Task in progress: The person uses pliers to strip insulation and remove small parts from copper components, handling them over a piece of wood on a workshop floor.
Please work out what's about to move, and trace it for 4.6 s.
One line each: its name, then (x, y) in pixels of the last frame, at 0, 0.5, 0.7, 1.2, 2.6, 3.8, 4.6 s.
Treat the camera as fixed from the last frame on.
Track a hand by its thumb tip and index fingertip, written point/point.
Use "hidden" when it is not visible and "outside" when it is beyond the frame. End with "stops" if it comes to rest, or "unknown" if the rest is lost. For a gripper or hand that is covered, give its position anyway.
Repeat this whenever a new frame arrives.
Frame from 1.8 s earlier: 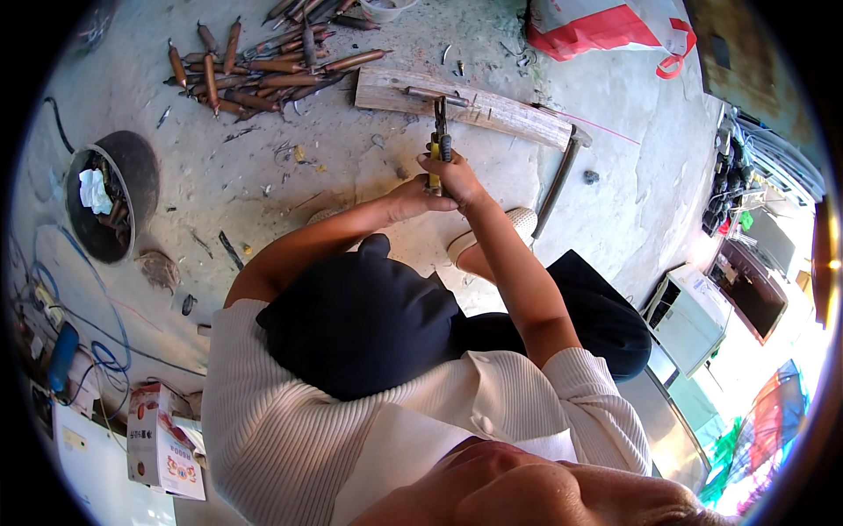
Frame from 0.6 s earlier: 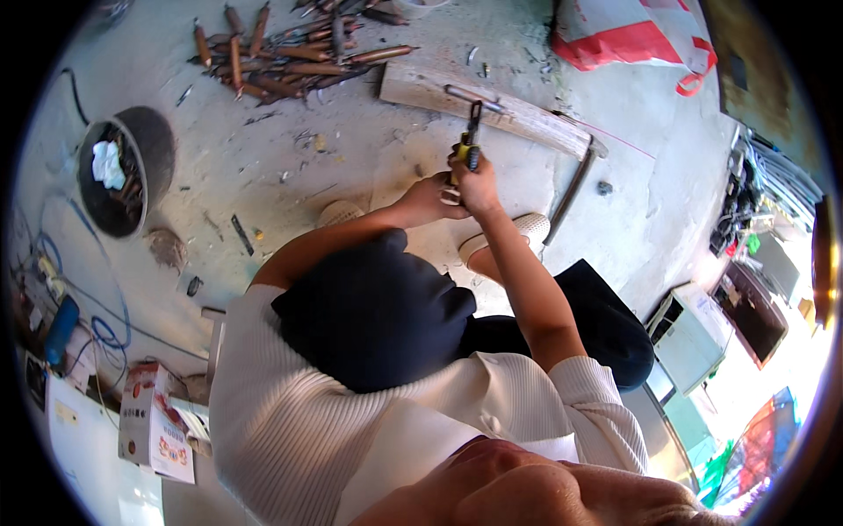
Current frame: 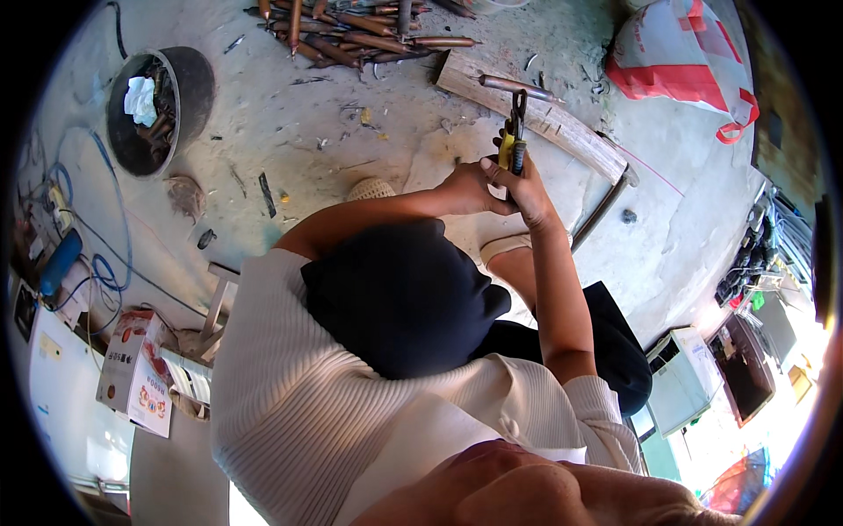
yellow and black pliers: (514, 139) (517, 136) (508, 134) (500, 136) (513, 130) (540, 105) (568, 36)
copper filter drier tube: (516, 87) (523, 94) (508, 97) (500, 100) (516, 91) (517, 56) outside
left hand: (510, 212)/(503, 178) (521, 184)/(506, 131) (532, 173)/(517, 147) (519, 166)/(505, 162) (533, 157)/(515, 147) (495, 137)/(480, 103) outside
right hand: (485, 161)/(496, 146) (501, 158)/(500, 147) (492, 160)/(492, 145) (483, 163)/(486, 147) (489, 167)/(491, 150) (535, 131)/(544, 113) (565, 73)/(564, 58)

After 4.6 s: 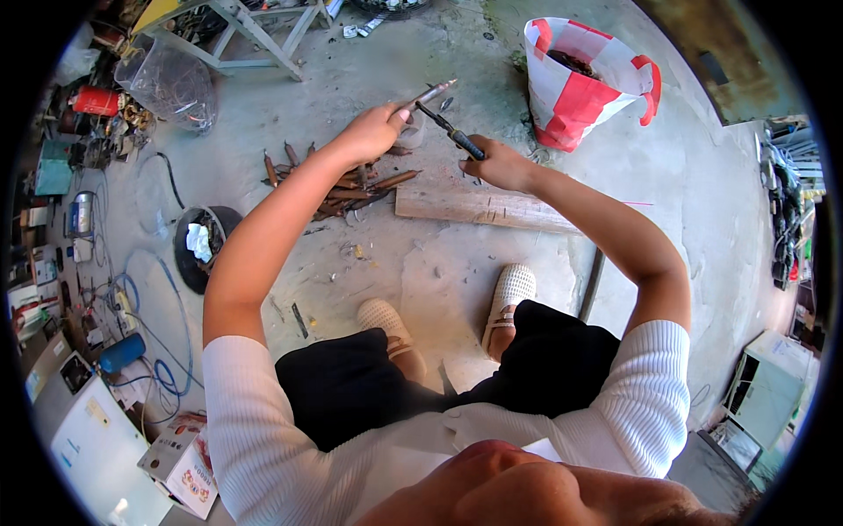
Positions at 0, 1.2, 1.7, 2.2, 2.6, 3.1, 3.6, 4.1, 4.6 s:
yellow and black pliers: (456, 134) (440, 138) (440, 135) (441, 135) (443, 136) (441, 130) (442, 127) (449, 121) (429, 134)
copper filter drier tube: (418, 101) (397, 105) (398, 103) (398, 104) (401, 106) (402, 101) (401, 103) (407, 100) (393, 102)
left hand: (409, 113)/(402, 121) (393, 113)/(386, 119) (393, 113)/(383, 116) (393, 113)/(384, 121) (396, 114)/(386, 123) (399, 110)/(388, 113) (398, 115)/(386, 121) (408, 111)/(397, 118) (464, 132)/(456, 142)
right hand: (462, 165)/(467, 152) (439, 162)/(447, 162) (438, 156)/(448, 160) (438, 158)/(451, 163) (440, 158)/(454, 164) (441, 151)/(454, 156) (450, 144)/(454, 133) (457, 139)/(461, 125) (432, 164)/(434, 159)

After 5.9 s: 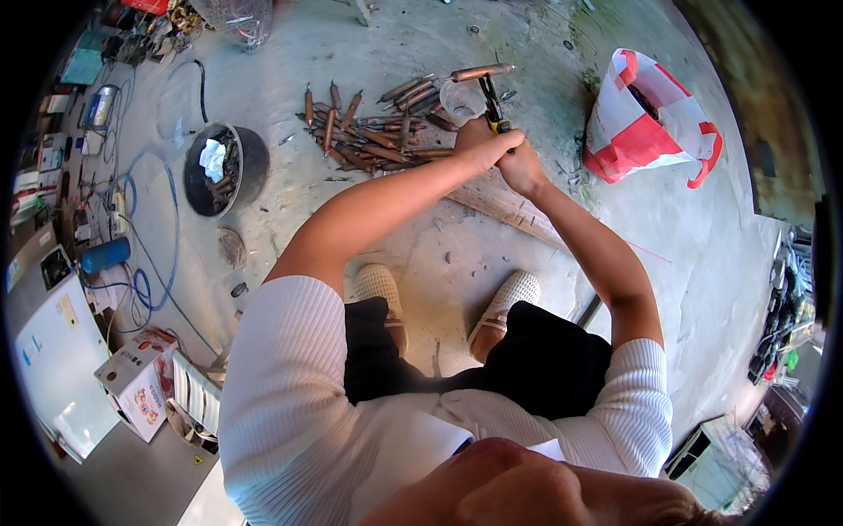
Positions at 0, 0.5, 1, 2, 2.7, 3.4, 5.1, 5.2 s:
yellow and black pliers: (495, 114) (496, 118) (520, 116) (503, 123) (503, 127) (501, 134) (513, 110) (514, 110)
copper filter drier tube: (482, 71) (477, 76) (498, 74) (472, 75) (472, 80) (468, 87) (484, 71) (484, 70)
left hand: (517, 134)/(508, 138) (520, 134)/(513, 137) (487, 85)/(468, 64) (470, 81)/(455, 89) (468, 83)/(456, 96) (467, 88)/(451, 98) (482, 81)/(463, 85) (484, 80)/(465, 83)
right hand: (490, 145)/(490, 131) (492, 144)/(496, 126) (517, 140)/(526, 128) (500, 148)/(505, 150) (500, 151)/(504, 150) (495, 155)/(505, 167) (517, 128)/(524, 118) (518, 127)/(524, 117)

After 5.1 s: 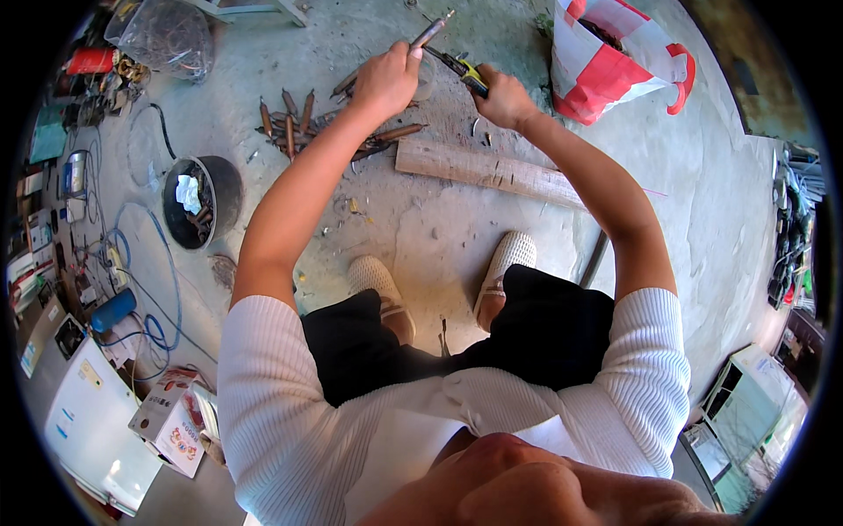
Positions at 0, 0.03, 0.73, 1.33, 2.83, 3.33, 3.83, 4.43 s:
yellow and black pliers: (464, 72) (465, 71) (452, 98) (448, 87) (472, 77) (469, 118) (414, 90) (414, 90)
copper filter drier tube: (420, 41) (421, 39) (415, 54) (424, 45) (424, 44) (414, 27) (385, 45) (392, 81)
left hand: (420, 50)/(404, 60) (421, 49)/(405, 58) (491, 104)/(482, 104) (480, 101)/(475, 114) (419, 57)/(406, 66) (405, 43)/(394, 55) (385, 51)/(387, 71) (382, 96)/(387, 88)
right hand: (472, 89)/(478, 78) (472, 88)/(478, 76) (458, 136)/(455, 130) (450, 123)/(449, 119) (478, 98)/(491, 87) (485, 92)/(475, 94) (503, 92)/(498, 94) (499, 123)/(502, 123)

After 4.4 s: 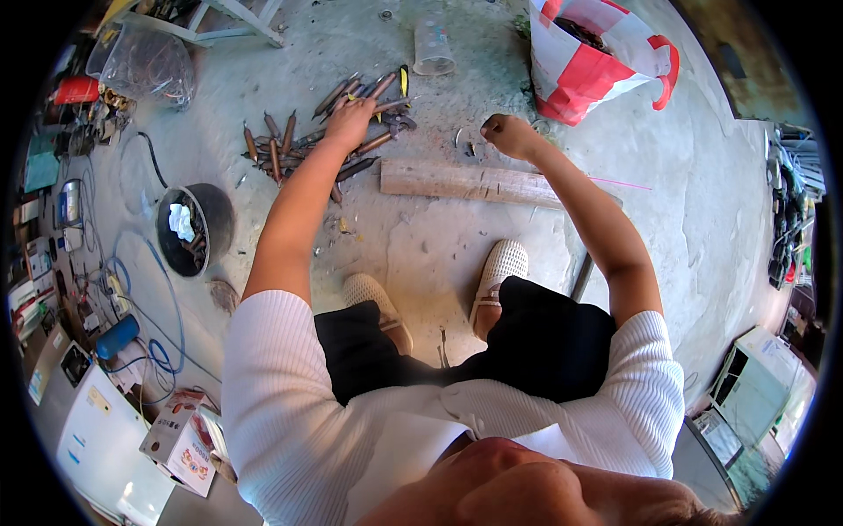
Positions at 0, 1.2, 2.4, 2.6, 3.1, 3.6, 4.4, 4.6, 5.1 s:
yellow and black pliers: (391, 99) (453, 93) (453, 127) (451, 128) (451, 129) (450, 130) (452, 134) (452, 137) (457, 131)
copper filter drier tube: (373, 96) (388, 76) (390, 76) (396, 79) (402, 87) (404, 93) (408, 97) (406, 105) (409, 108)
left hand: (363, 112)/(368, 104) (436, 108)/(415, 97) (384, 93)/(397, 106) (392, 96)/(401, 103) (396, 103)/(390, 110) (400, 107)/(386, 110) (404, 110)/(389, 115) (403, 117)/(389, 121) (409, 122)/(395, 126)
right hand: (482, 131)/(485, 130) (414, 155)/(462, 78) (448, 152)/(454, 153) (449, 157)/(462, 154) (451, 158)/(463, 159) (449, 155)/(465, 159) (448, 153)/(464, 158) (451, 158)/(466, 157) (463, 148)/(473, 138)

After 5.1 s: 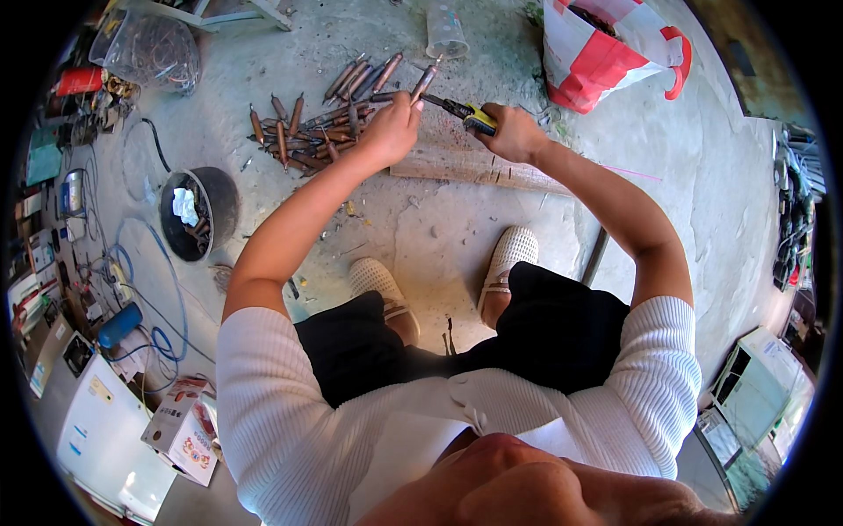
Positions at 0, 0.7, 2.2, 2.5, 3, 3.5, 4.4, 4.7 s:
yellow and black pliers: (469, 114) (444, 124) (465, 159) (466, 162) (499, 120) (484, 121) (480, 131) (480, 131)
copper filter drier tube: (420, 89) (401, 93) (442, 121) (436, 126) (452, 92) (439, 89) (423, 90) (429, 91)
left hand: (421, 104)/(406, 108) (470, 118)/(475, 132) (489, 168)/(488, 188) (491, 168)/(488, 176) (410, 103)/(421, 116) (432, 102)/(425, 114) (412, 91)/(427, 109) (417, 94)/(425, 114)
right hand: (475, 131)/(484, 122) (447, 151)/(452, 148) (464, 191)/(470, 190) (467, 185)/(472, 179) (503, 137)/(517, 130) (492, 142)/(495, 116) (478, 148)/(481, 161) (476, 150)/(483, 161)

